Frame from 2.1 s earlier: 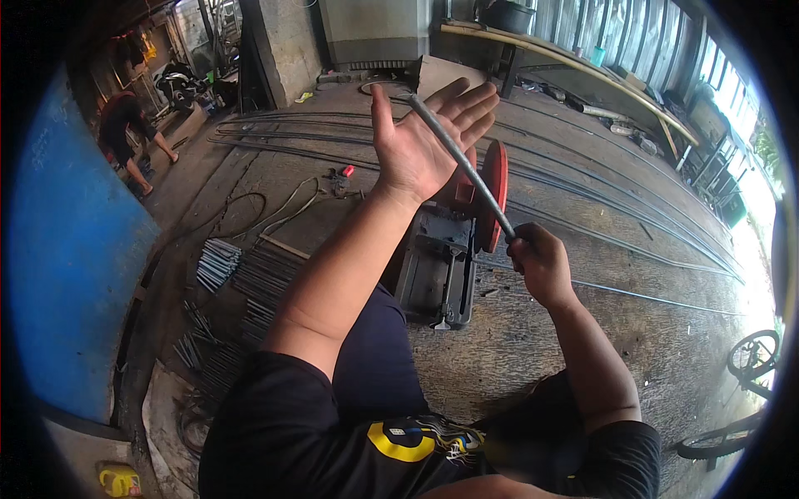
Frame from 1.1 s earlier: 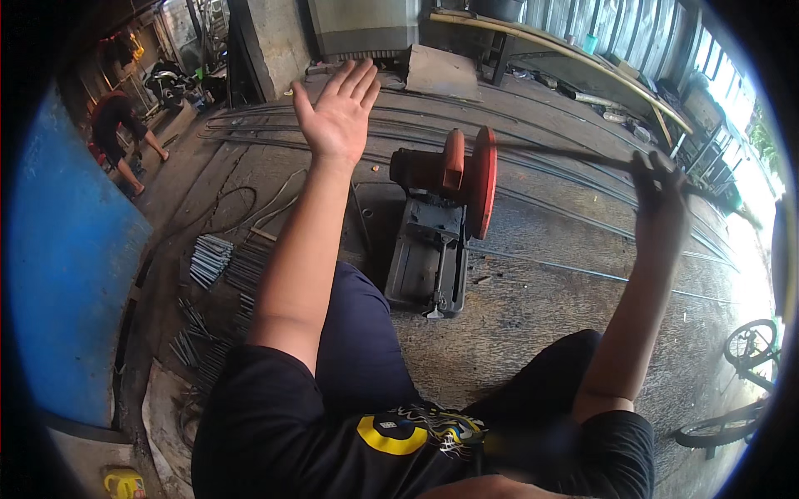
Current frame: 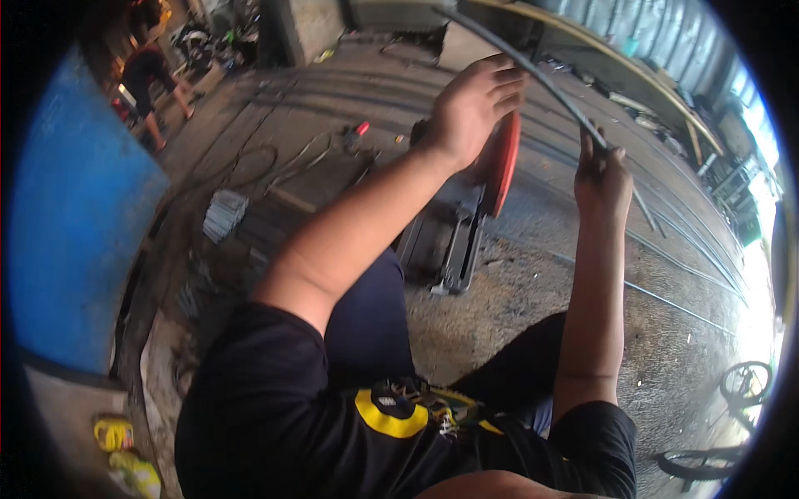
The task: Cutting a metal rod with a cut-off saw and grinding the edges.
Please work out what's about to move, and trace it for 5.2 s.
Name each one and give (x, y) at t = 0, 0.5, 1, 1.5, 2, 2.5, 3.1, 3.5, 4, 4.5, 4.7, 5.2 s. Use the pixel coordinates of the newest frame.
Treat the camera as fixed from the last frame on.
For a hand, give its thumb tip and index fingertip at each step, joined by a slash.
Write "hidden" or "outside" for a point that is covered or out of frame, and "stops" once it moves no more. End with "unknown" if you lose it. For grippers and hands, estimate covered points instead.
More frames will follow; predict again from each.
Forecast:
short steel rod: (577, 115) (278, 156) (279, 210) (294, 228) (300, 242) (304, 251) hidden hidden hidden hidden hidden hidden
short steel rod: (378, 189) (378, 189) (378, 189) (378, 189) (378, 189) (378, 189) (378, 189) (380, 192) (384, 209) (364, 226) (361, 218) (366, 166)
left hand: (471, 58)/(508, 63) (242, 127)/(252, 129) (254, 207)/(255, 208) (270, 215)/(270, 219) (278, 225)/(275, 229) (285, 231)/(274, 234) (333, 217)/(330, 218) (368, 206)/(369, 212) (377, 219)/(373, 222) (355, 197)/(361, 204) (348, 200)/(354, 206) (345, 145)/(349, 152)
right hand: (619, 149)/(606, 137) (322, 144)/(321, 164) (368, 331)/(379, 330) (409, 356)/(419, 359) (424, 363)/(430, 365) (426, 357)/(435, 360) (392, 277)/(400, 286) (379, 209)/(388, 215) (386, 227)/(393, 229) (377, 234)/(379, 231) (397, 228)/(398, 219) (433, 297)/(438, 281)

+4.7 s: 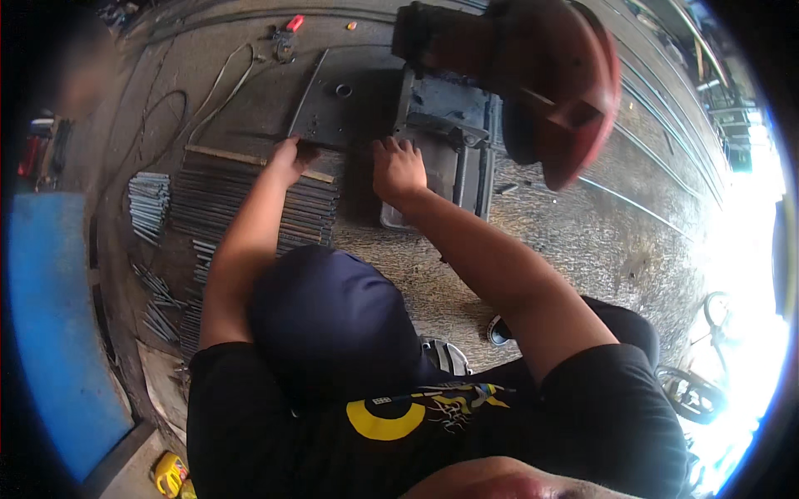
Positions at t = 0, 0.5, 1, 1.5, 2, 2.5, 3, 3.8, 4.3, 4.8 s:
short steel rod: (318, 146) (315, 86) (296, 106) (303, 108) (305, 109) (292, 116) (303, 116) (308, 94) (372, 102) (384, 129)
red cut-off saw with vise crank: (493, 100) (474, 94) (475, 100) (473, 114) (473, 100) (473, 112) (476, 110) (494, 110) stops
left hand: (295, 132)/(305, 137) (270, 67)/(280, 75) (277, 89)/(289, 102) (284, 94)/(295, 102) (291, 91)/(302, 102) (276, 99)/(289, 111) (288, 99)/(299, 108) (292, 76)/(303, 85) (354, 85)/(357, 86) (359, 114)/(362, 117)
right hand: (380, 169)/(378, 153) (444, 254)/(446, 232) (437, 250)/(429, 232) (445, 276)/(455, 246) (450, 286)/(462, 260) (429, 271)/(452, 234) (435, 279)/(444, 254) (442, 292)/(453, 285) (489, 237)/(491, 232) (515, 167)/(509, 175)

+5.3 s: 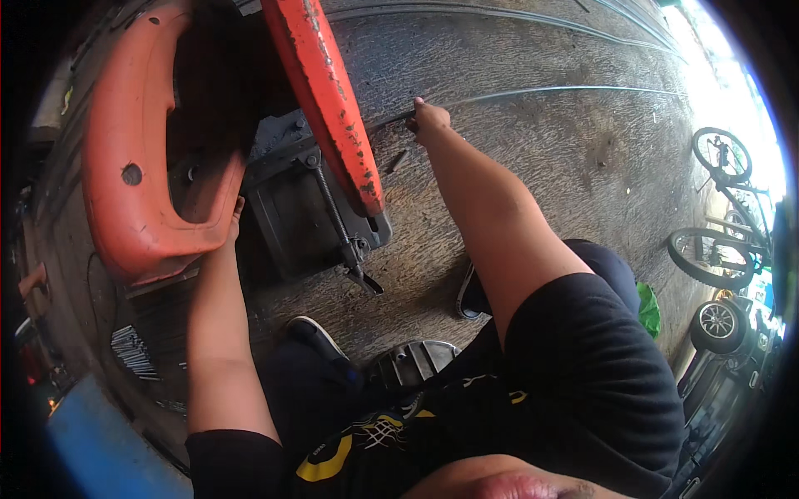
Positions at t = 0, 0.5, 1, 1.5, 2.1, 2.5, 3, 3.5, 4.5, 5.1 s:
short steel rod: (256, 181) (279, 167) hidden hidden (242, 191) (244, 190) (229, 210) (242, 199) (249, 184) (247, 188)
long steel rod: (537, 89) (521, 95) (515, 94) (521, 94) (518, 92) (526, 91) (507, 94) (515, 91) (512, 92) (504, 93)
left hand: (215, 194)/(223, 192) (229, 187)/(237, 191) (239, 184)/(236, 196) (226, 201)/(233, 199) (230, 202)/(233, 199) (215, 204)/(223, 201) (196, 221)/(222, 207) (228, 207)/(228, 206) (227, 197)/(233, 198) (212, 197)/(225, 189)
right hand: (420, 98)/(417, 111) (423, 107)/(415, 113) (402, 109)/(397, 117) (441, 94)/(437, 97) (426, 91)/(420, 103) (448, 91)/(446, 97) (405, 97)/(399, 110) (442, 96)/(435, 100) (397, 106)/(385, 108) (401, 108)/(389, 110)

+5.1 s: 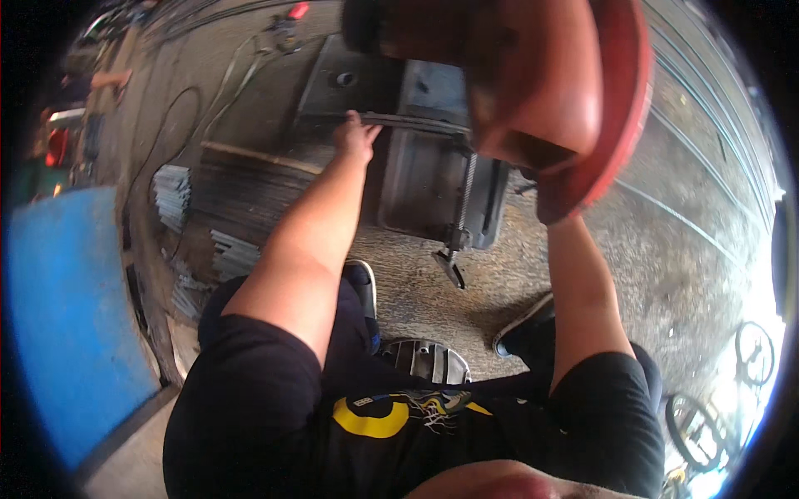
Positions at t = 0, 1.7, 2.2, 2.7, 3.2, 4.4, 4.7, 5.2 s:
short steel rod: (385, 124) (376, 121) (371, 120) (370, 119) (373, 116) (367, 125) (366, 123) (363, 119)
long steel rod: (637, 191) (632, 189) (629, 188) (646, 208) stops
red cut-off saw with vise crank: (493, 112) (493, 112) (493, 112) (493, 112) (493, 126) (478, 163) (477, 153) (480, 152)
left hand: (349, 109)/(362, 111) (316, 108)/(319, 114) (308, 108)/(316, 117) (308, 107)/(315, 114) (314, 103)/(320, 114) (320, 106)/(323, 121) stops
right hand: (553, 147)/(542, 142) (530, 143)/(524, 138) (536, 141)/(526, 138) (612, 92)/(612, 93) (614, 58)/(625, 31) (540, 188)/(579, 139) stops

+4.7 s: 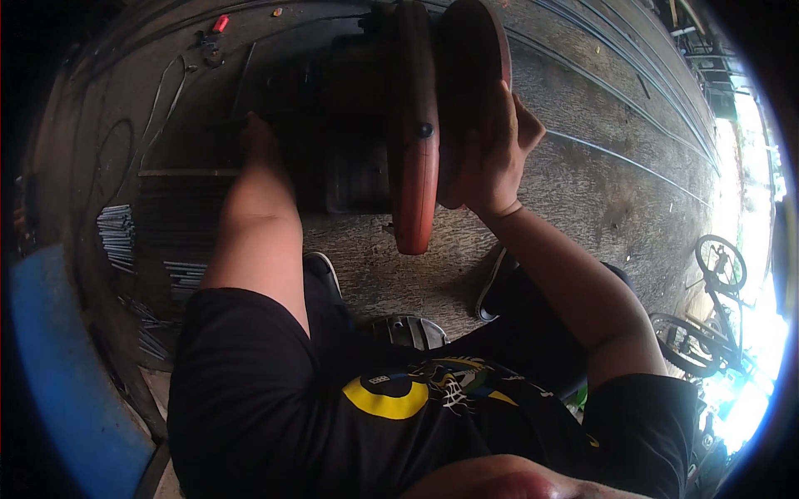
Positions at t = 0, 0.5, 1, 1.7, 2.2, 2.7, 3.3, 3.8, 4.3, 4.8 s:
short steel rod: (296, 122) (293, 118) (291, 115) (288, 114) (286, 111) (226, 155) (202, 203) (217, 175) (223, 173) hidden
red cut-off saw with vise crank: (412, 119) (413, 119) (409, 115) (409, 113) (405, 112) (413, 117) (409, 101) (409, 101) (409, 101) (408, 110)
left hand: (252, 110)/(259, 123) (255, 109)/(255, 123) (271, 111)/(265, 121) (264, 112)/(264, 128) (252, 118)/(253, 128) (207, 153)/(210, 154) (178, 208)/(185, 203) (194, 163)/(197, 168) (231, 164)/(216, 160) (279, 136)/(289, 142)
right hand: (476, 134)/(503, 85) (478, 133)/(500, 86) (487, 134)/(503, 83) (485, 134)/(501, 83) (483, 132)/(500, 82) (469, 102)/(502, 58) (277, 207)/(279, 184) (293, 196)/(296, 188) (291, 202)/(287, 177) (397, 255)/(389, 244)

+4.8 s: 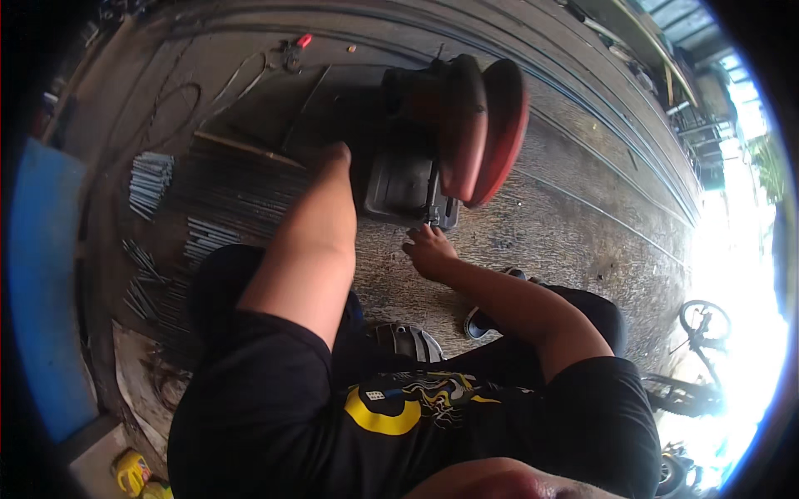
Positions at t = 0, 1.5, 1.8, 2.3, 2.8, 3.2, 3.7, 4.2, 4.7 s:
red cut-off saw with vise crank: (449, 135) (436, 138) (434, 137) (429, 133) (433, 135) stops
left hand: (334, 144)/(338, 153) (367, 198)/(376, 207) (408, 211)/(406, 218) (402, 216)/(386, 220) (428, 204)/(418, 226) (408, 211)/(409, 224) (408, 217)/(422, 218) (397, 221)/(402, 221) (398, 214)/(408, 214)
right hand: (415, 257)/(409, 247) (445, 271)/(444, 260) (420, 244)/(433, 228) (404, 236)/(417, 234) (406, 223)/(414, 231) (415, 223)/(419, 237) (420, 230)/(424, 236) (424, 229)/(423, 238) (417, 240)/(429, 236)

